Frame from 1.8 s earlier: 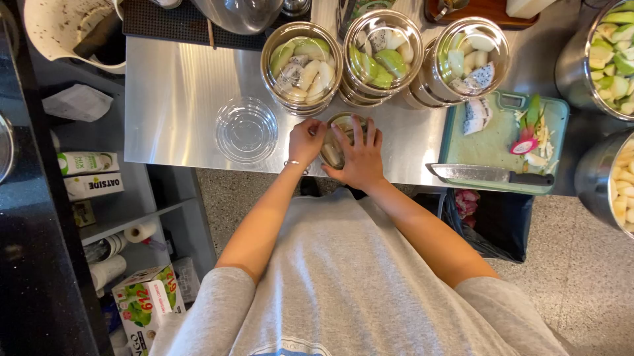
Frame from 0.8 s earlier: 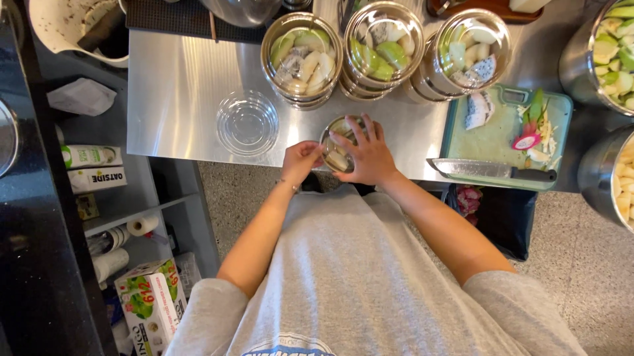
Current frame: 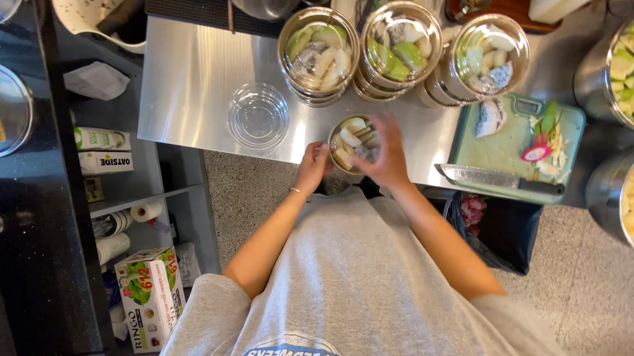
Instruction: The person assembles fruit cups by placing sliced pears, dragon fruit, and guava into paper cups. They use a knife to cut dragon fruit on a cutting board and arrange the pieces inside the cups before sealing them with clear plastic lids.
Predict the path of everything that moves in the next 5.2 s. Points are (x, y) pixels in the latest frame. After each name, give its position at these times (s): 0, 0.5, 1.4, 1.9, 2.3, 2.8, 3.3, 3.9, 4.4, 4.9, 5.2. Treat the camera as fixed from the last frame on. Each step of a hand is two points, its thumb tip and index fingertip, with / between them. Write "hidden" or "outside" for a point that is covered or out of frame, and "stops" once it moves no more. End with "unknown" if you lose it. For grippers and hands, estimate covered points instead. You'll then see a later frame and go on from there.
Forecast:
paper cup filled with mixed fruit: (355, 144) (350, 154) (179, 56) (199, 45) (222, 70) stops
clear plastic lid: (258, 116) (258, 116) (258, 116) (244, 132) (209, 90) (221, 56) (255, 82) stops
left hand: (326, 147)/(325, 145) (336, 159)/(319, 143) (156, 53)/(155, 56) (174, 45)/(178, 44) (155, 80)/(168, 72) (187, 60)/(170, 43) (287, 182)/(289, 183) (432, 210)/(431, 209) (476, 199)/(478, 182) (524, 191)/(525, 184) (579, 202)/(579, 198)
right hand: (352, 157)/(374, 117) (364, 154)/(372, 149) (263, 146)/(251, 126) (250, 142)/(235, 136) (207, 100)/(195, 92) (239, 127)/(231, 107) (331, 193)/(340, 204) (501, 253)/(495, 248) (560, 248)/(561, 243) outside outside

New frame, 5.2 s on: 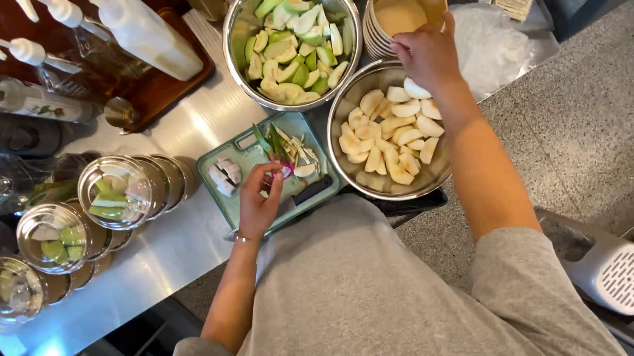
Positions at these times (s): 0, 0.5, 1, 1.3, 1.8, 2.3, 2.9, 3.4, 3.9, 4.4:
brown paper cup: (407, 10) (443, 1) outside outside outside outside (174, 248) (134, 261) (163, 245) (166, 234)
brown paper cup: hidden hidden hidden hidden outside (436, 13) (181, 249) (144, 264) (152, 271) (140, 271)
left hand: (281, 173)/(281, 167) (347, 169)/(346, 162) (345, 164)/(344, 156) (341, 169)/(340, 161) (322, 180)/(320, 173) (295, 188)/(298, 181) (163, 263)/(160, 247) (177, 283)/(124, 274) (160, 272)/(141, 269) (147, 281)/(126, 276)
right hand: (395, 46)/(398, 46) (430, 40)/(432, 38) (428, 38)/(432, 39) (445, 23)/(439, 20) (478, 11)/(471, 6) (492, 6)/(492, 3) (213, 259)/(205, 258) (175, 264)/(170, 265) (204, 255)/(191, 258) (204, 259)/(194, 250)

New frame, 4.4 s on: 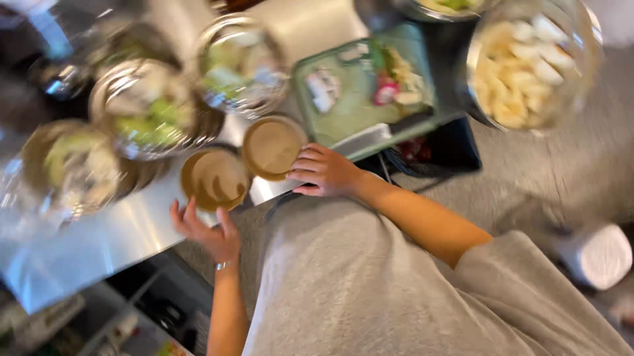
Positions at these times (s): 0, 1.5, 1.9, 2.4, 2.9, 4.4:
brown paper cup: (274, 147) (270, 161) stops
handful of peeled pear slices: hidden (496, 71) (582, 81) (578, 99) (577, 77) (283, 161)
peeled pear slice: hidden (451, 84) (465, 83) (483, 81) (502, 80) (254, 168)
left hand: (221, 207)/(196, 199) (464, 112)/(470, 93) (438, 104)/(439, 81) (450, 127)/(448, 104) (530, 86)/(519, 73) (247, 171)/(243, 169)
right hand: (296, 189)/(290, 175) (493, 84)/(500, 60) (578, 80)/(586, 71) (588, 90)/(587, 87) (595, 69)/(586, 67) (287, 163)/(275, 157)

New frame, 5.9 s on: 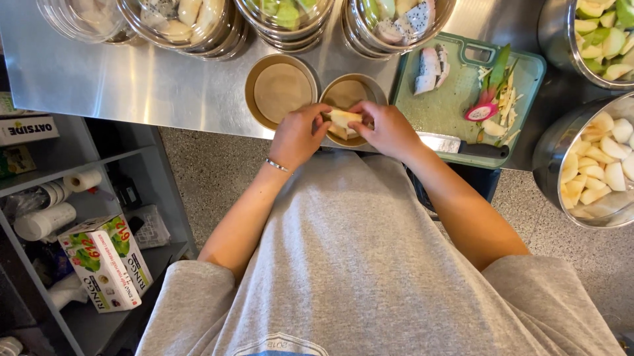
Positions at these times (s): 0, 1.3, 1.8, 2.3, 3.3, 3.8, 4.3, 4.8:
handful of peeled pear slices: (342, 130) (357, 134) (392, 135) stops
peeled pear slice: (344, 118) (350, 115) (377, 123) stops
green guava wedge: hidden hidden hidden hidden hidden outside (498, 92) (368, 107)
handful of green guava slices: hidden hidden hidden hidden hidden (602, 55) outside (437, 118)
left hand: (329, 126)/(330, 109) (348, 153)/(350, 118) (354, 146)/(358, 131) (540, 138)/(565, 122) (629, 59)/outside (629, 37)/(627, 33) (498, 113)/(505, 80) (357, 114)/(359, 112)
right hand: (349, 128)/(350, 116) (366, 136)/(367, 129) (405, 122)/(406, 120) outside (597, 71)/(606, 31) (585, 75)/(600, 41) outside (436, 120)/(423, 112)

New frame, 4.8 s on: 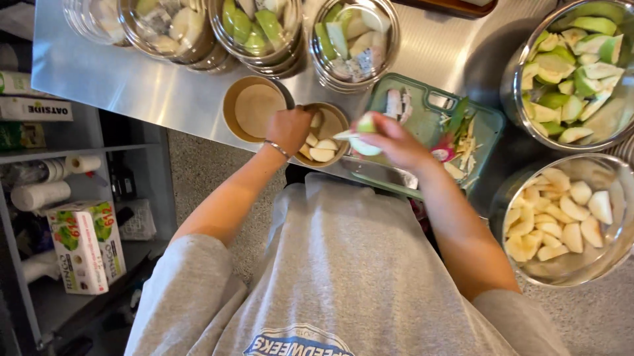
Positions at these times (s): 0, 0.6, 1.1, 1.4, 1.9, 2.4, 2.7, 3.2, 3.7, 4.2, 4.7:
handful of green guava slices: (364, 135) (338, 109) (326, 126) (345, 117) (324, 114) (322, 105) (331, 109) (332, 112) (327, 104) (331, 115) (331, 115)
left hand: (304, 123)/(306, 122) (306, 131)/(306, 116) (310, 131)/(315, 108) (302, 120)/(298, 107) (307, 120)/(303, 109) (303, 118)/(300, 112) (304, 119)/(300, 114) (303, 122)/(301, 113) (302, 122)/(301, 113) (341, 141)/(338, 133) (334, 126)/(330, 118)
right hand: (361, 137)/(354, 128) (322, 116)/(332, 99) (313, 138)/(319, 120) (328, 128)/(329, 104) (332, 122)/(314, 100) (322, 120)/(318, 115) (340, 116)/(338, 116) (344, 123)/(346, 127) (339, 111)/(340, 111) (410, 154)/(416, 149) (444, 202)/(448, 183)

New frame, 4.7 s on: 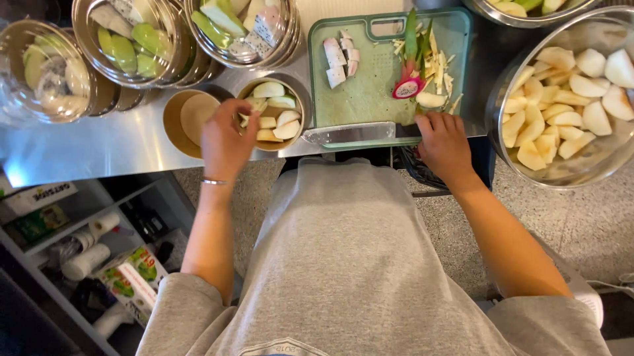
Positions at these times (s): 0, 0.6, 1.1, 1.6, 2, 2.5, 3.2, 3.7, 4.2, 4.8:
black-handled kitchen knife: (376, 133) (415, 161) (402, 163) (389, 151) (387, 152) (380, 144) (382, 144) (385, 142) (373, 138) (332, 132)
white dragon fruit pieces: (335, 62) (335, 62) (351, 81) (350, 91) (348, 93) (343, 93) (343, 90) (344, 89) (325, 100) (293, 108)
left hand: (257, 113)/(249, 107) (351, 104)/(353, 65) (364, 98)/(367, 66) (361, 114)/(367, 77) (363, 113)/(372, 76) (355, 111)/(371, 69) (361, 105)/(366, 68) (359, 103)/(359, 67) (336, 112)/(317, 79) (300, 114)/(274, 96)
right hand: (423, 138)/(419, 117) (434, 190)/(430, 188) (406, 201)/(404, 196) (388, 195)/(388, 192) (386, 198)/(387, 195) (372, 175)/(372, 174) (378, 169)/(374, 170) (384, 165)/(380, 166) (399, 167)/(397, 162) (378, 132)/(383, 134)

